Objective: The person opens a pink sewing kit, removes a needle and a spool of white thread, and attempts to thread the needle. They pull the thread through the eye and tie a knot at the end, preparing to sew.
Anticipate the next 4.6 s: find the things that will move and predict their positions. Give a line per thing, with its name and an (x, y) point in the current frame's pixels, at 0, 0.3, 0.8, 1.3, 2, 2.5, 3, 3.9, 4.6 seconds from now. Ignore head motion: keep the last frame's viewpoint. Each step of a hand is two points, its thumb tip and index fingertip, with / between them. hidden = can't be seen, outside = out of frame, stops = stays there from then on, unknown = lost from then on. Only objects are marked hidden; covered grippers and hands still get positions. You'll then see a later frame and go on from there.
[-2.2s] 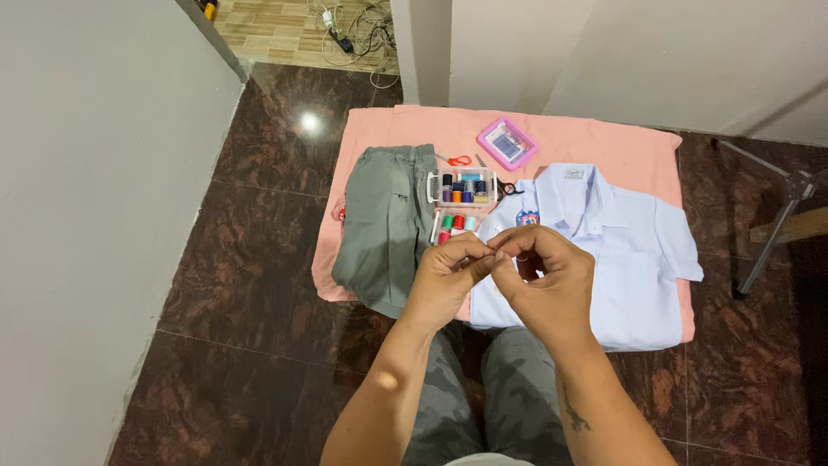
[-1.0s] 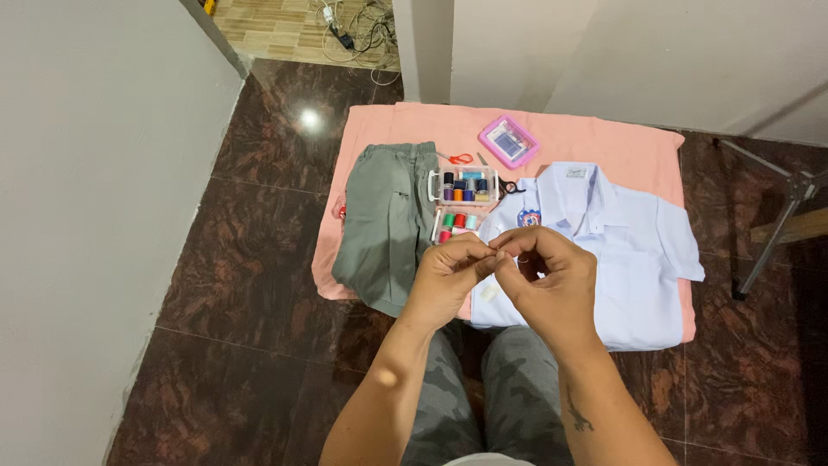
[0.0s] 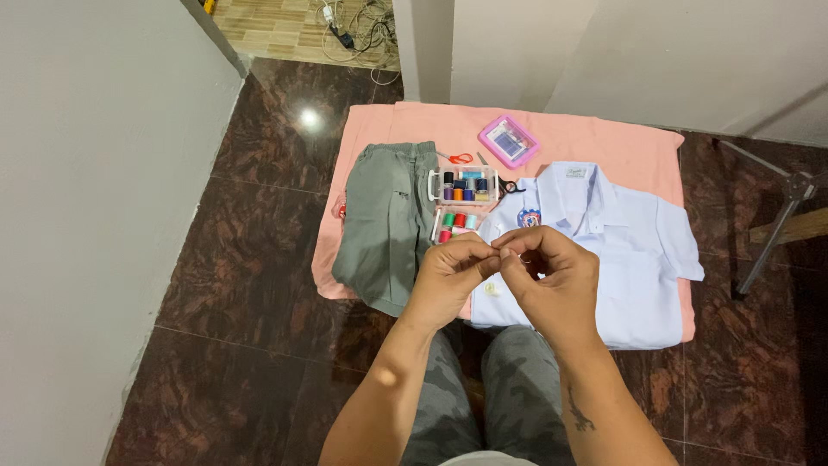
small spool of white thread: (492, 289) (491, 290) (489, 292) (511, 284) (500, 288) (498, 278) (518, 278) (518, 278) (529, 273)
sewing needle: (498, 250) (499, 250) (500, 250) (503, 257) (503, 249) (517, 246) (525, 245) (518, 249) (537, 252)
left hand: (501, 265)/(501, 263) (502, 264)/(502, 262) (504, 262)/(502, 262) (502, 250)/(505, 236) (500, 235)/(496, 235) (492, 218)/(490, 222) (497, 233)/(505, 238) (516, 246)/(513, 248) (494, 249)/(496, 251)
right hand: (506, 252)/(507, 255) (505, 251)/(505, 252) (505, 253)/(502, 250) (506, 253)/(503, 249) (510, 247)/(506, 251) (525, 244)/(530, 241) (535, 242)/(544, 239) (521, 252)/(531, 243) (545, 255)/(539, 247)

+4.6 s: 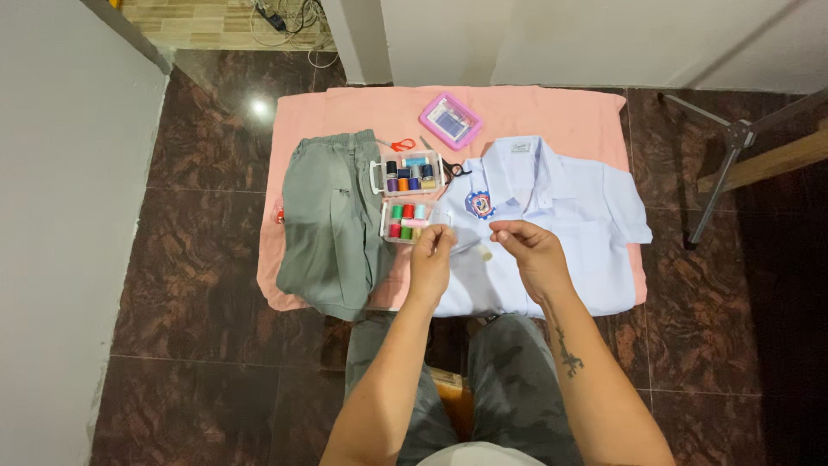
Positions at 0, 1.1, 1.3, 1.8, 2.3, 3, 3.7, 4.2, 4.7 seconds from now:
small spool of white thread: (485, 254) (497, 259) (488, 273) (497, 299) (498, 318) (483, 301) (495, 291) (506, 307) (491, 353)
sewing needle: (490, 232) (500, 221) (498, 227) (497, 250) hidden hidden hidden hidden hidden
left hand: (449, 233)/(452, 234) (385, 249)/(380, 241) (453, 244)/(455, 231) (500, 258)/(506, 257) (464, 253)/(470, 261) (420, 285)/(430, 294) (406, 295)/(419, 302) (387, 286)/(395, 296) (375, 276)/(385, 287)
right hand: (498, 235)/(492, 226) (511, 228)/(506, 222) (506, 235)/(501, 226) (503, 252)/(501, 239) (510, 244)/(485, 250) (487, 296)/(480, 282) (514, 282)/(498, 276) (526, 280)/(509, 304) (493, 332)/(487, 332)

